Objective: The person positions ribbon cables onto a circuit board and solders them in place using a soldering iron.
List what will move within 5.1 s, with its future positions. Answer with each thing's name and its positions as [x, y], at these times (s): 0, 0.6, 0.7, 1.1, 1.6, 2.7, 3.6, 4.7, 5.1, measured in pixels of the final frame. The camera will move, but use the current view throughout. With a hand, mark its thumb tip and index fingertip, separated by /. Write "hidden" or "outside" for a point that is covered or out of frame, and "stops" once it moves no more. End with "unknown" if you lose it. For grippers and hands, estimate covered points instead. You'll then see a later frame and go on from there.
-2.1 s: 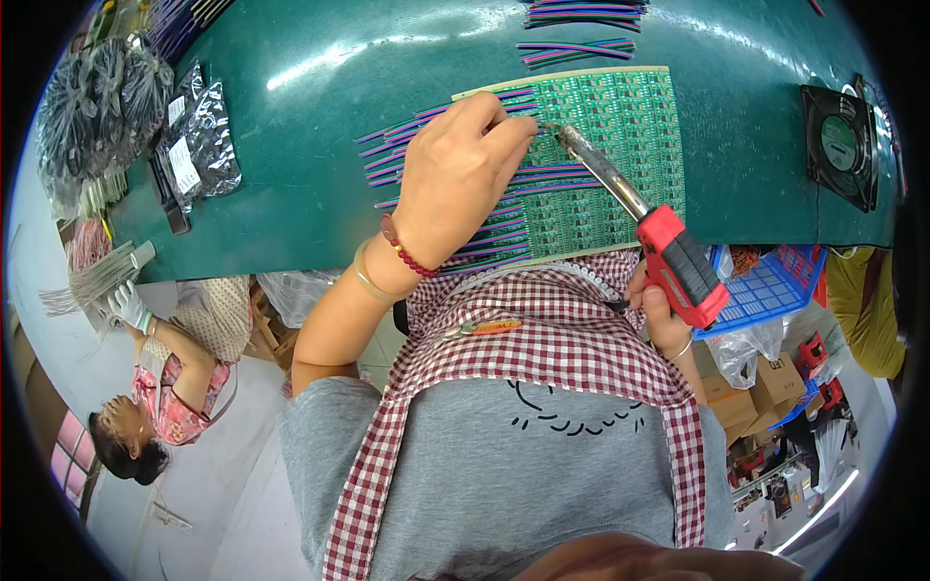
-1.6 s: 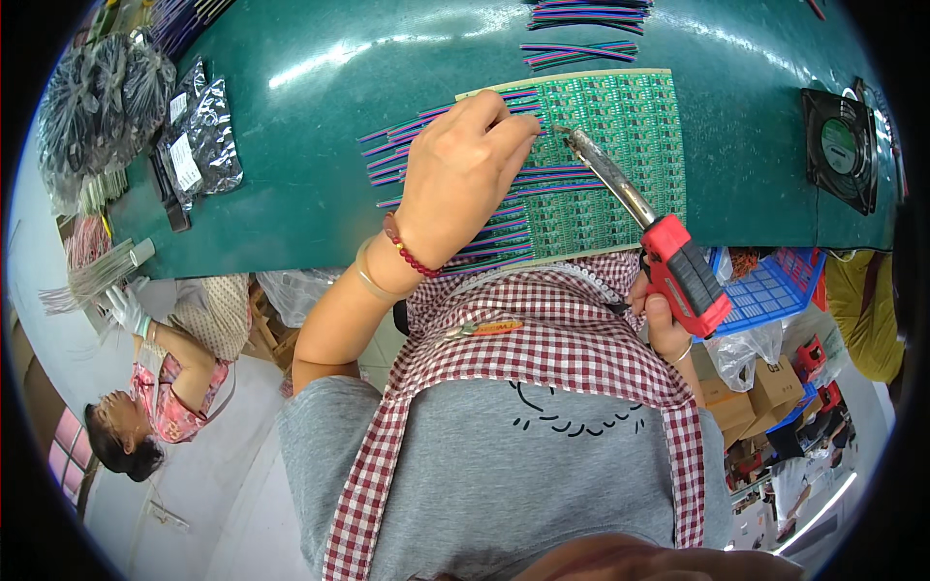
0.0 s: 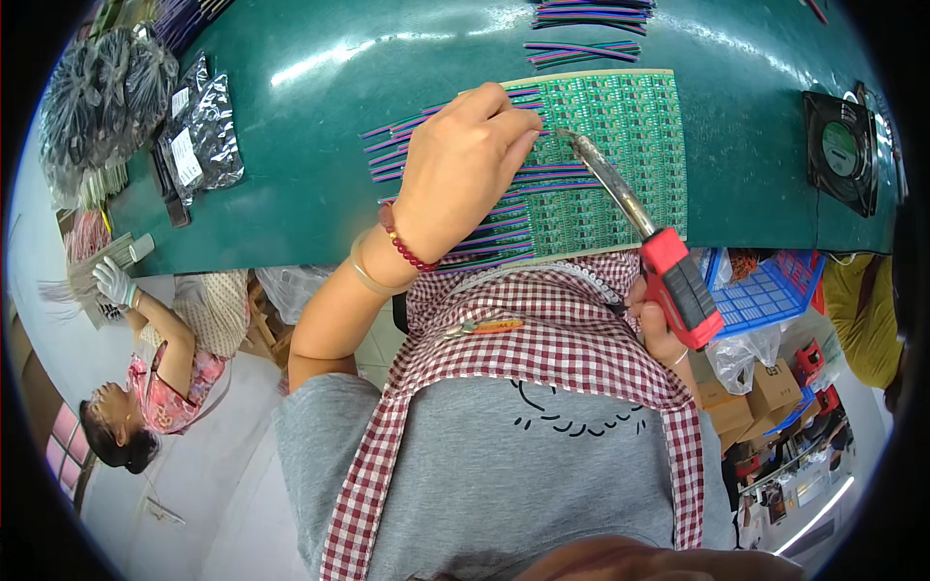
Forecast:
red soldering gun: [663, 261] [673, 262] [666, 260] [657, 259] [679, 258] [719, 249] [735, 245] [669, 247] [661, 250]
short multicolored ribbon cable: [543, 132] [544, 132] [544, 132] [545, 132] [545, 131] [478, 131] [478, 131] hidden hidden
short multicolored ribbon cable: [552, 168] [552, 168] [552, 168] [552, 168] [552, 168] [581, 170] [597, 161] [524, 136] [522, 136]
left hand: [528, 134]/[531, 122] [528, 134]/[532, 124] [528, 134]/[530, 125] [528, 135]/[531, 126] [528, 134]/[529, 127] [560, 182]/[561, 173] [582, 166]/[575, 162] [518, 154]/[528, 143] [520, 155]/[530, 145]
right hand: [629, 296]/[633, 280] [638, 304]/[635, 291] [635, 303]/[634, 289] [630, 300]/[631, 284] [641, 310]/[657, 250] [688, 301]/[687, 242] [709, 293]/[701, 233] [645, 293]/[637, 273] [635, 295]/[635, 278]

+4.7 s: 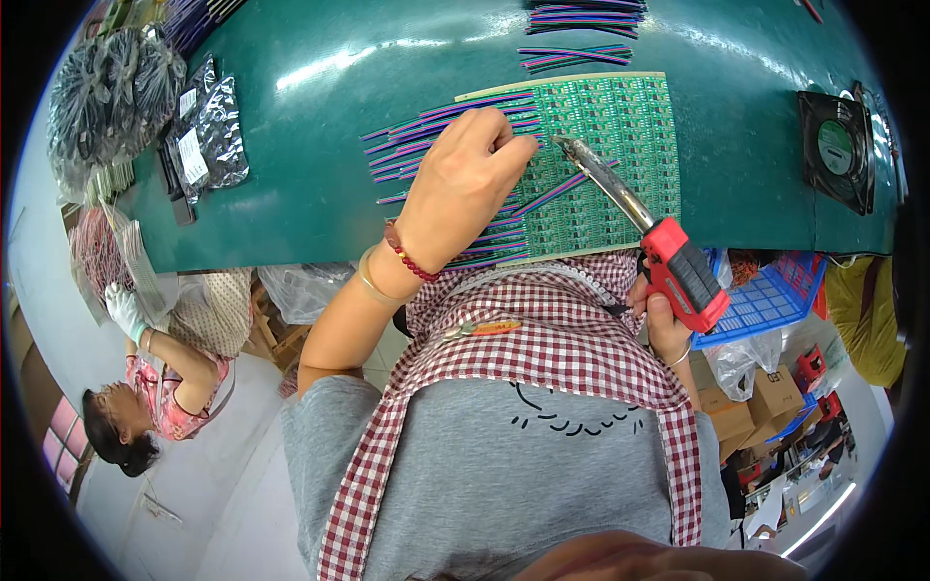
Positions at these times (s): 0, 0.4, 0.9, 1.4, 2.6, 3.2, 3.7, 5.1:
short multicolored ribbon cable: [520, 139] [518, 140] [522, 136] [521, 135] [537, 143] [538, 144] [539, 146] hidden
right hand: [642, 295]/[634, 275] [632, 297]/[632, 281] [634, 302]/[634, 287] [641, 305]/[637, 297] [660, 301]/[650, 250] [659, 304]/[652, 253] [645, 305]/[645, 262] [640, 307]/[648, 262]

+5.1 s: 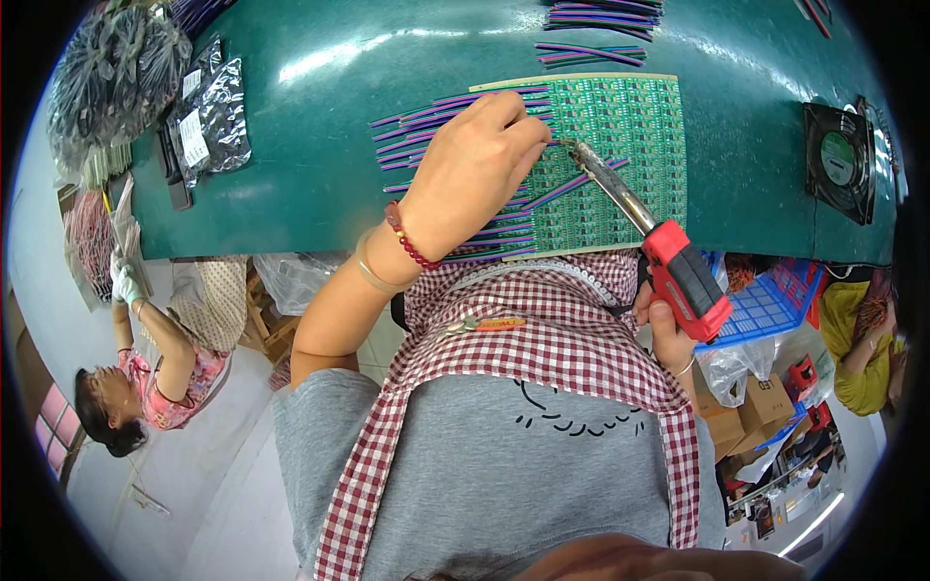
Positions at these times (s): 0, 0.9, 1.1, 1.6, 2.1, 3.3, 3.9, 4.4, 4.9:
red soldering gun: [667, 253] [670, 258] [665, 258] [677, 261] [751, 253] [673, 258] [674, 265] stops
short multicolored ribbon cable: hidden [550, 143] [550, 143] [550, 142] [477, 140] hidden hidden hidden hidden
short multicolored ribbon cable: [571, 183] [571, 183] [571, 183] [571, 183] [603, 170] [550, 151] stops
right hand: [643, 308]/[651, 263] [646, 308]/[642, 287] [643, 306]/[642, 286] [651, 309]/[648, 286] [725, 301]/[717, 250] [658, 313]/[648, 268] [647, 312]/[638, 294] [639, 311]/[636, 292] [636, 315]/[634, 300]

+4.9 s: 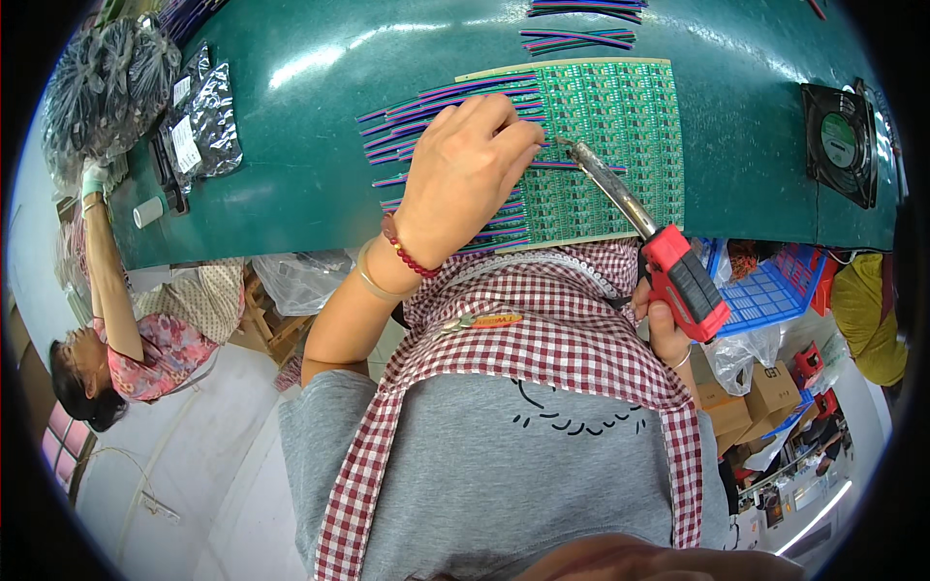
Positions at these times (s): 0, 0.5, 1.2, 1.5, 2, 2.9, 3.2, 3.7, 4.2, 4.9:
red soldering gun: [667, 256] [672, 260] [662, 264] [664, 268] [674, 262] [705, 259] [737, 254] [742, 259] [678, 262] [672, 267]
short multicolored ribbon cable: [542, 144] [543, 144] [544, 145] [543, 146] [542, 146] [543, 146] [478, 150] [478, 150] hidden hidden
short multicolored ribbon cable: [562, 166] [562, 166] [562, 166] [562, 166] [562, 166] [562, 166] [562, 166] [544, 155] [527, 145] [529, 144]
right hand: [637, 305]/[635, 290] [642, 304]/[638, 290] [634, 307]/[635, 292] [632, 304]/[638, 292] [643, 308]/[642, 296] [670, 310]/[678, 254] [711, 305]/[705, 249] [715, 308]/[711, 248] [658, 313]/[650, 279] [638, 312]/[634, 299]

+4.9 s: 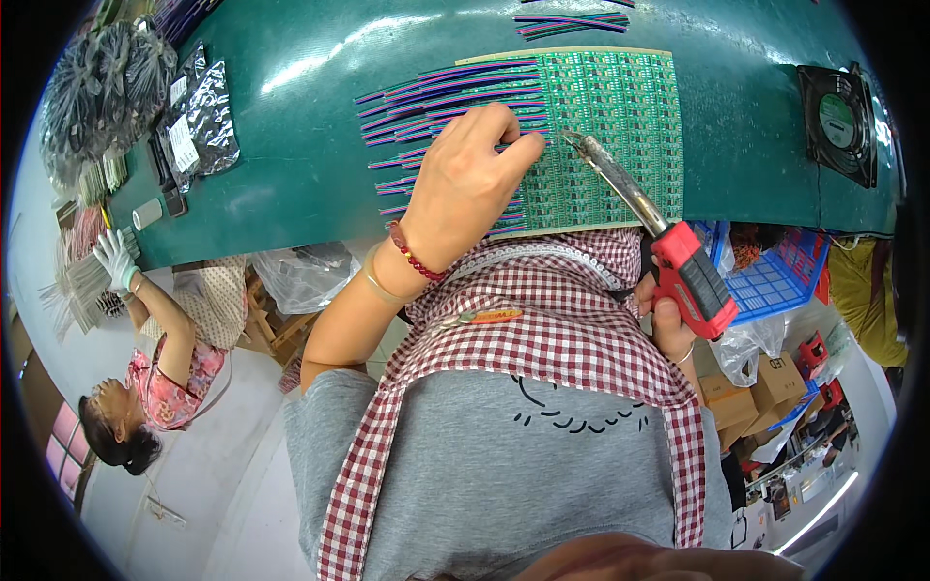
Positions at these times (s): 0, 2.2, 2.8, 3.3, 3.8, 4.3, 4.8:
red soldering gun: [676, 253] [663, 253] [665, 258] [665, 255] [679, 260] [835, 298] [875, 226]
green circuit board panel: [583, 137] [583, 137] [583, 137] [583, 137] [583, 137] [600, 129] [589, 136]
short multicolored ribbon cable: [526, 131] [545, 141] [546, 145] [549, 142] [545, 144] hidden hidden
left hand: [522, 153]/[531, 144] [525, 152]/[528, 144] [525, 154]/[528, 146] [525, 153]/[528, 145] [525, 153]/[526, 148] [557, 232]/[581, 208] [560, 324]/[593, 296]
right hand: [643, 300]/[638, 287] [638, 301]/[638, 289] [640, 304]/[641, 289] [641, 300]/[641, 285] [651, 305]/[645, 290] [814, 331]/[805, 265] [868, 220]/[859, 206]

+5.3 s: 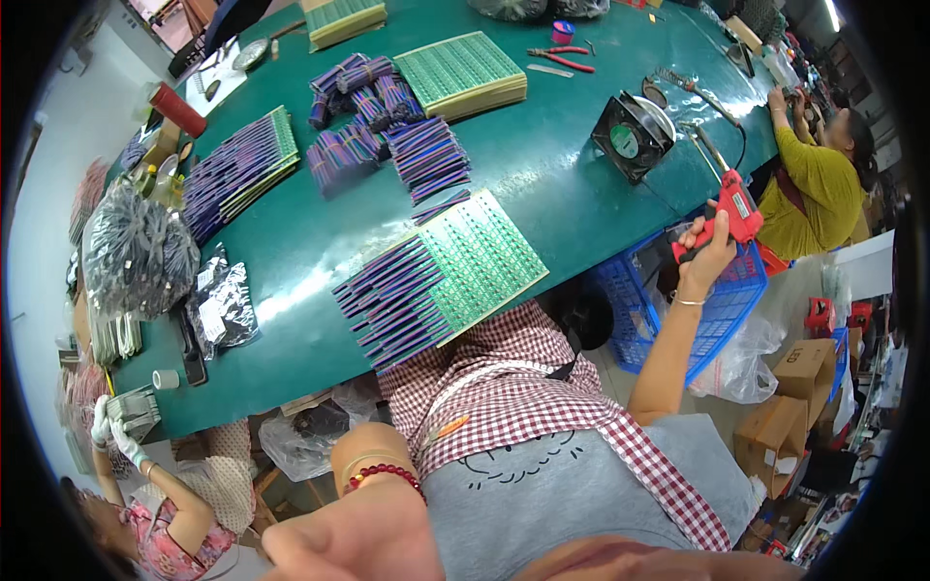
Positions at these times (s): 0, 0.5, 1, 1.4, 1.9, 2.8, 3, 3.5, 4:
red soldering gun: [734, 200] [737, 202] [744, 219] [720, 247] [629, 234] [635, 222] [633, 222] [628, 223] [584, 284]
bunch of multicolored ribbon cables: hidden hidden hidden hidden [444, 167] [488, 228] [493, 222] [484, 226] [478, 237]
right hand: [724, 209]/[711, 200] [729, 216]/[715, 202] [734, 230]/[719, 212] [706, 267]/[693, 242] [624, 261]/[602, 244] [630, 251]/[607, 234] [628, 252]/[605, 233] [625, 254]/[600, 237] [589, 318]/[570, 304]

